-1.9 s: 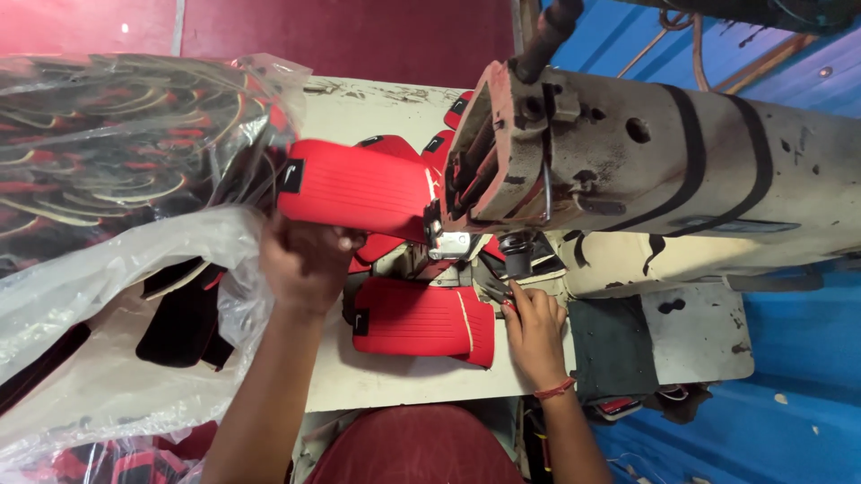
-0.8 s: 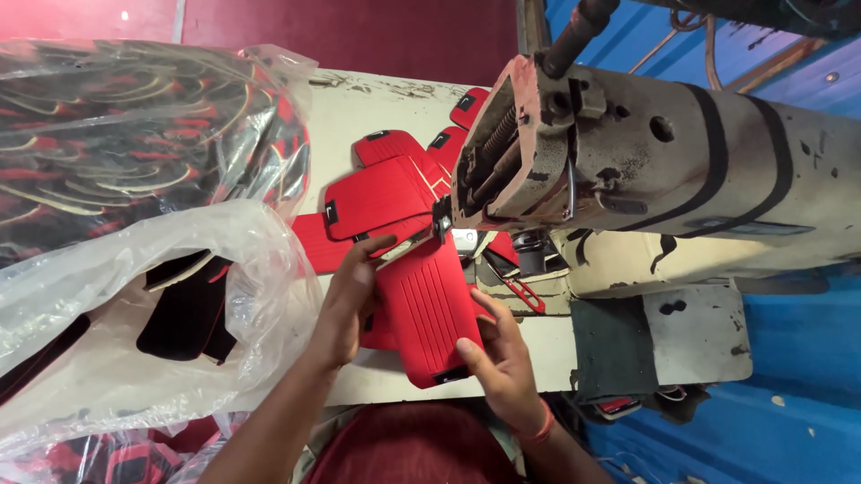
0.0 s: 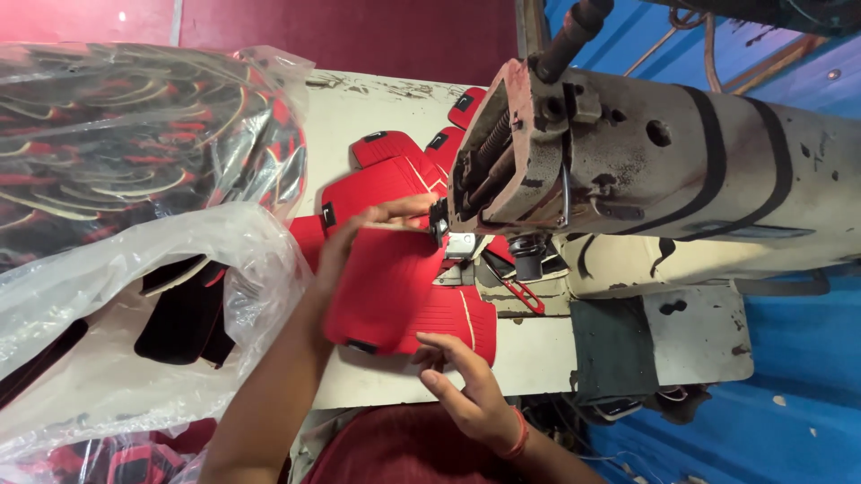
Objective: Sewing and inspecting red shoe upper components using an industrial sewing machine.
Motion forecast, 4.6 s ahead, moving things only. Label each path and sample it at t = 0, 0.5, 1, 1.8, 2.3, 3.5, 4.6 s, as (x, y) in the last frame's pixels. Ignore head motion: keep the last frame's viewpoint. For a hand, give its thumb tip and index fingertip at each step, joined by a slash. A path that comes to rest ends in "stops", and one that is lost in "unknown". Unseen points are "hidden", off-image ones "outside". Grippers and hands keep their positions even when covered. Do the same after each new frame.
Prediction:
red ribbed shoe tongue with black label: (383, 286) (411, 286) (375, 278) (398, 165) (357, 214) (361, 269) (404, 316)
red ribbed shoe tongue with black label: (375, 191) (345, 195) stops
left hand: (364, 204)/(423, 203) (420, 236)/(403, 243) (367, 235)/(368, 190) (421, 216)/(421, 201) (406, 236)/(415, 232) (330, 319)/(309, 296) (380, 278)/(379, 256)
right hand: (427, 378)/(419, 337) (501, 322)/(511, 295) (470, 333)/(474, 295) (456, 332)/(455, 312) (455, 333)/(456, 314) (459, 340)/(459, 321) (444, 345)/(442, 284)

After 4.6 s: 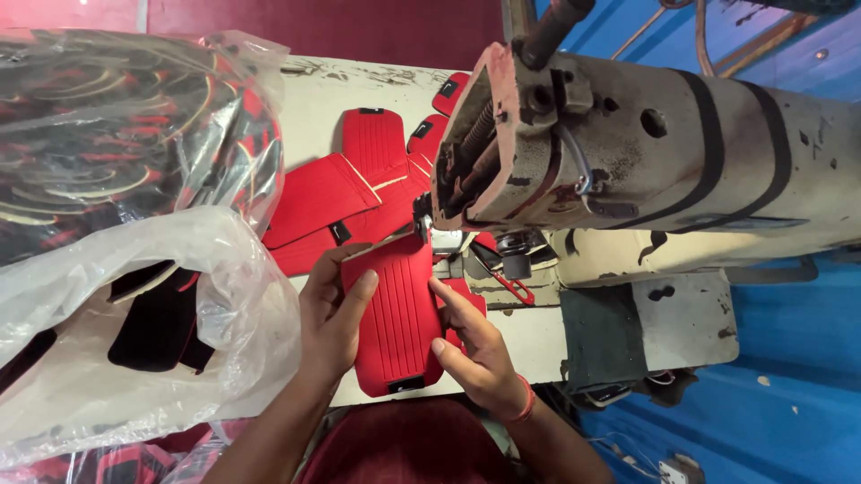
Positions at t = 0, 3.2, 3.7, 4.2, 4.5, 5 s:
red ribbed shoe tongue with black label: (394, 316) (409, 309) (415, 305) (404, 306) (406, 308) (404, 296)
left hand: (369, 278)/(367, 254) (398, 270)/(400, 246) (400, 270)/(399, 244) (396, 272)/(395, 247) (397, 274)/(396, 247) (393, 259)/(389, 232)

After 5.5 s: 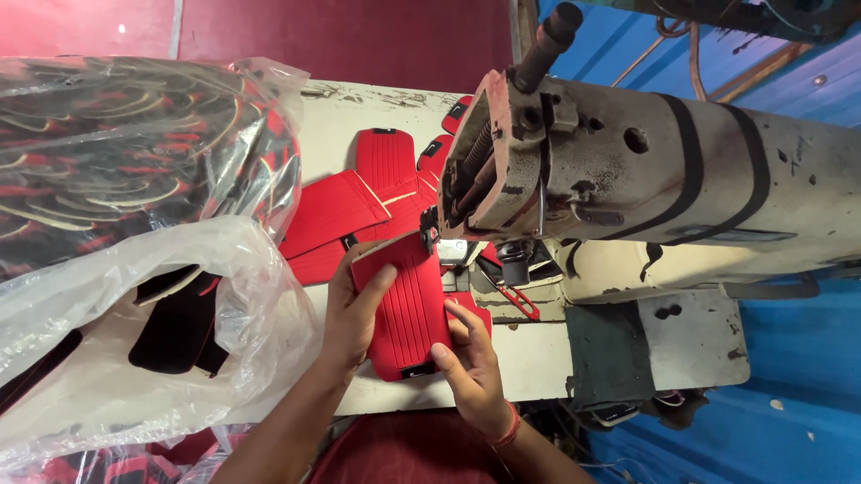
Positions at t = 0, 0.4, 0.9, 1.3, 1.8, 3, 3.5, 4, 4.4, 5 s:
red ribbed shoe tongue with black label: (402, 305) (479, 279) (486, 287) (485, 276) (479, 258) (460, 223) stops
left hand: (388, 270)/(388, 250) (420, 288)/(418, 252) (426, 301)/(425, 270) (425, 284)/(426, 255) (422, 258)/(423, 235) (418, 204)/(423, 181) (410, 169)/(411, 188) (388, 182)/(403, 173) (390, 192)/(401, 181) (362, 160)/(378, 167)
right hand: (438, 349)/(446, 302) (532, 298)/(545, 254) (535, 317)/(555, 277) (535, 304)/(554, 262) (534, 282)/(552, 241) (529, 241)/(542, 206) (524, 242)/(537, 215) (520, 238)/(542, 198) stops

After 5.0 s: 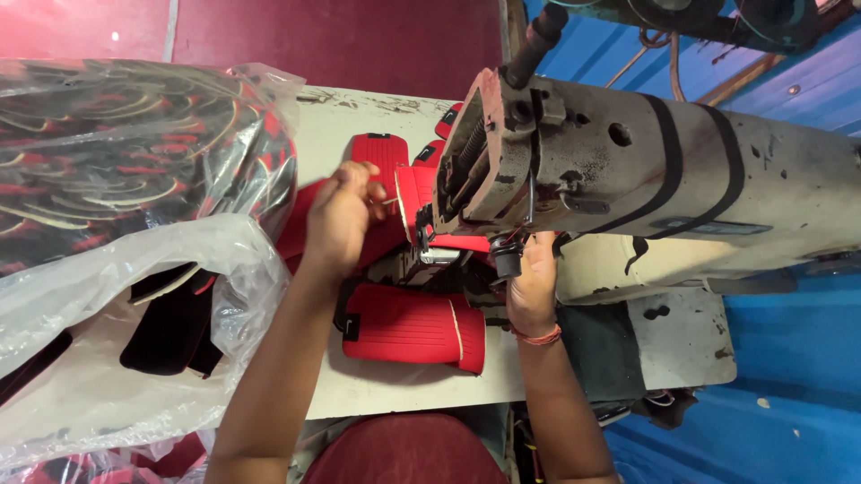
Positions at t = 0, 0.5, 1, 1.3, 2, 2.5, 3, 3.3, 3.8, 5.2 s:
red ribbed shoe tongue with black label: (444, 226) (392, 189) (382, 203) (387, 204) (362, 239) (371, 245) (371, 230) (370, 217) (371, 205) (379, 267)
left hand: (354, 167)/(369, 174) (390, 233)/(393, 220) (381, 254)/(377, 240) (381, 257)/(380, 246) (370, 283)/(362, 244) (383, 290)/(370, 259) (383, 270)/(364, 243) (381, 252)/(364, 229) (377, 234)/(358, 210) (393, 292)/(416, 297)
right hand: (507, 240)/(530, 198) (513, 269)/(530, 241) (440, 330)/(442, 309) (438, 329)/(439, 311) (433, 332)/(432, 322) stops

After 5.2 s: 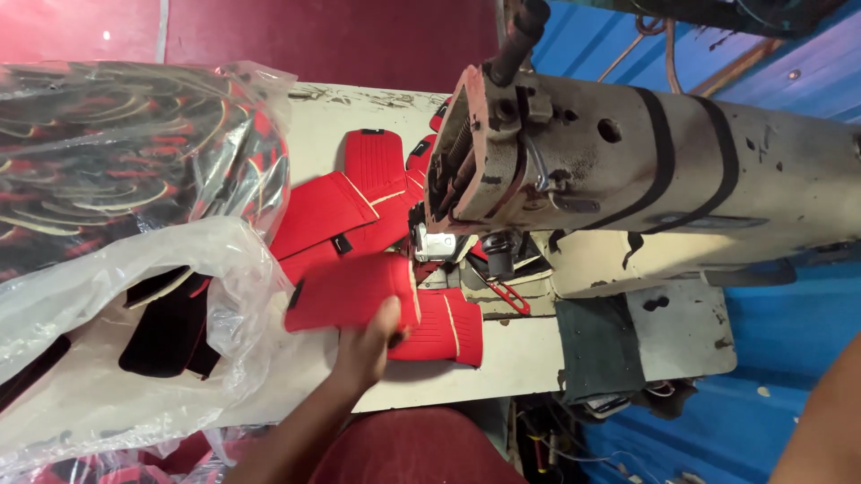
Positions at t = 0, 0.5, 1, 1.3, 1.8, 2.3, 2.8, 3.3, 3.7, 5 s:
red ribbed shoe tongue with black label: (352, 293) (311, 330) (284, 371) stops
red-handled thread snips: (504, 292) (504, 292) (504, 292) (504, 292) (504, 292) (504, 292) (497, 298) (500, 305) (520, 321) (407, 391)
left hand: (388, 296)/(412, 301) (375, 328)/(402, 334) (384, 327)/(420, 333) (412, 287)/(409, 260) (400, 223)/(411, 211) (432, 324)/(465, 320) (422, 365)/(439, 361) (439, 417)/(429, 414) (422, 409)/(425, 402) (414, 403)/(412, 393)

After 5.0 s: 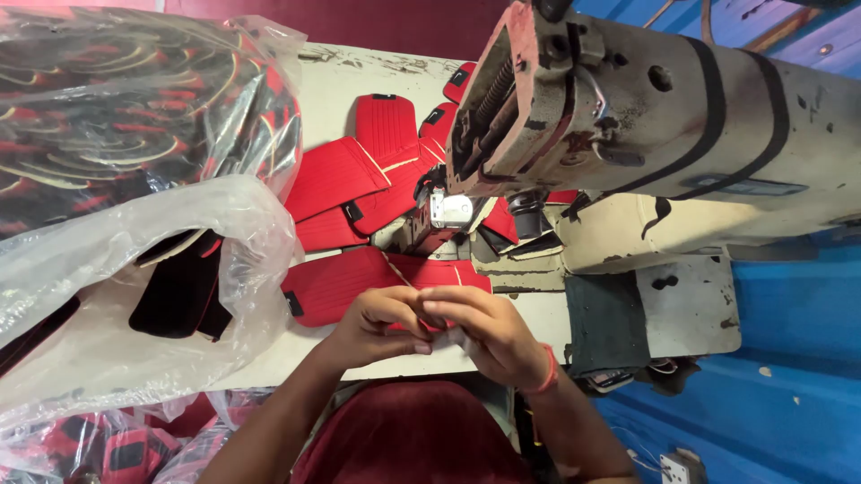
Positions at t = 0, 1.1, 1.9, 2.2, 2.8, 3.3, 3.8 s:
red-handled thread snips: (437, 320) (500, 294) (419, 269) (396, 273) (398, 269) stops
left hand: (427, 351)/(425, 342) (459, 296)/(455, 281) (414, 176)/(411, 167) (415, 172)/(414, 162) (415, 180)/(417, 167) (409, 174)/(411, 163) (413, 171)/(408, 164)
right hand: (457, 329)/(442, 308) (479, 285)/(485, 281) (476, 285)/(465, 271) (455, 249)/(440, 225) (448, 243)/(438, 221) stops

